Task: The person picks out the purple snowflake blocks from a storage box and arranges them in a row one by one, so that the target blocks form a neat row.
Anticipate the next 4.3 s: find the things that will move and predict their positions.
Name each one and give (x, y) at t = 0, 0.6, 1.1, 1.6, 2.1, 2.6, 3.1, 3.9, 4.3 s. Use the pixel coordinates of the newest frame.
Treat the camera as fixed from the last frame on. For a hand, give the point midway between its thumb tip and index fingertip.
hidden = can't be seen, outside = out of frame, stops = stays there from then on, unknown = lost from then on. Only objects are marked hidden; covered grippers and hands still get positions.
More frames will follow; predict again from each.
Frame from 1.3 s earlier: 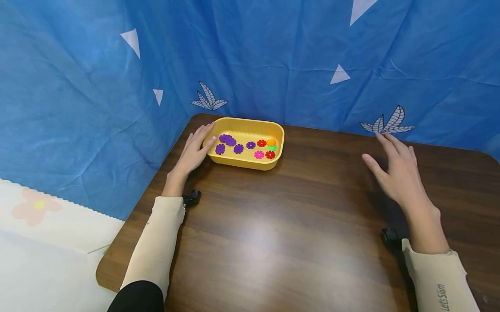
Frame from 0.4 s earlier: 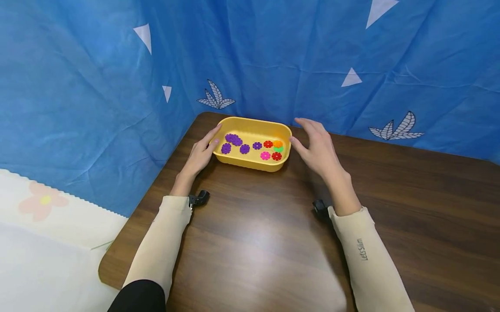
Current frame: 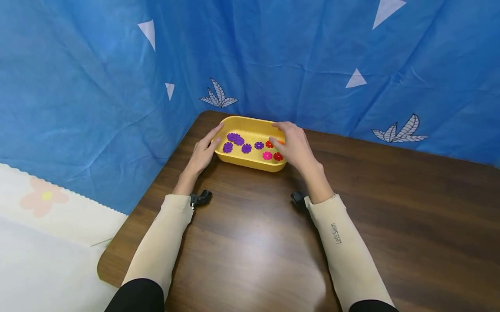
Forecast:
purple snowflake block: (259, 146) (258, 145) (258, 145) (259, 147) (259, 146) (263, 136) (307, 131) (303, 151) (303, 153)
right hand: (271, 132) (254, 143) (254, 145) (255, 147) (255, 147) (261, 133) (305, 128) (302, 146) (301, 128)

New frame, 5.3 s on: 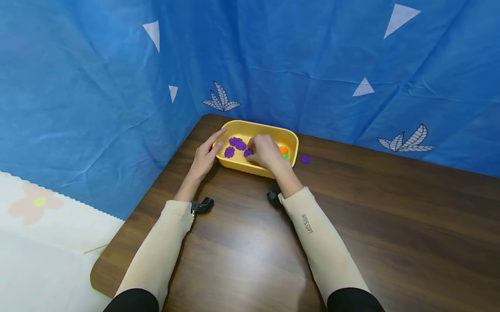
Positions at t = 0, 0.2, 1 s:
purple snowflake block: (248, 153) (248, 153) (276, 140)
right hand: (246, 153) (246, 153) (271, 143)

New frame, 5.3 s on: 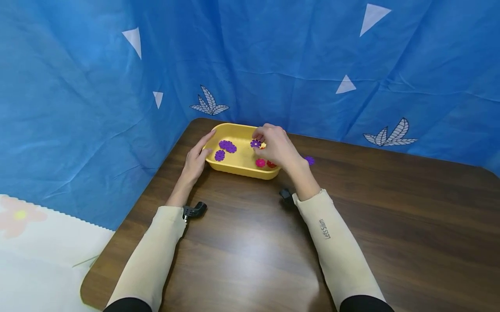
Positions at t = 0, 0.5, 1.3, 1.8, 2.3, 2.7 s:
purple snowflake block: (255, 144) (287, 145) (326, 158) (324, 160) stops
right hand: (253, 145) (284, 147) (325, 159) (323, 161) (320, 145) (299, 132)

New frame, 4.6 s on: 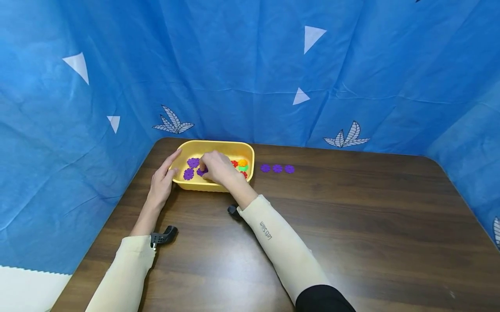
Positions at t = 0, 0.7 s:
purple snowflake block: (202, 172) (211, 165)
right hand: (201, 174) (208, 167)

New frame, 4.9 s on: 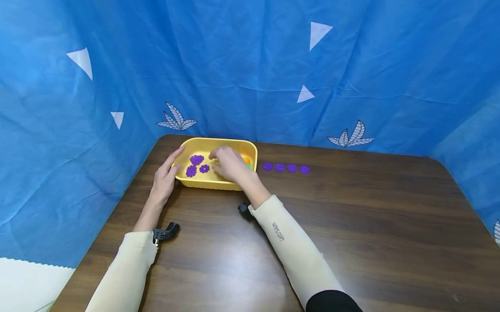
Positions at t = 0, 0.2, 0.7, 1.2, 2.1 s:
purple snowflake block: (204, 168) (204, 168) (211, 172) (212, 173) (221, 163)

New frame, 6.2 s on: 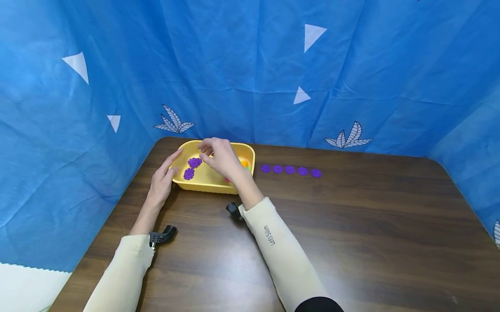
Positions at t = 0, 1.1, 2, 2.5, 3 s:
purple snowflake block: (189, 173) (190, 175) (191, 176) (205, 167) (231, 159)

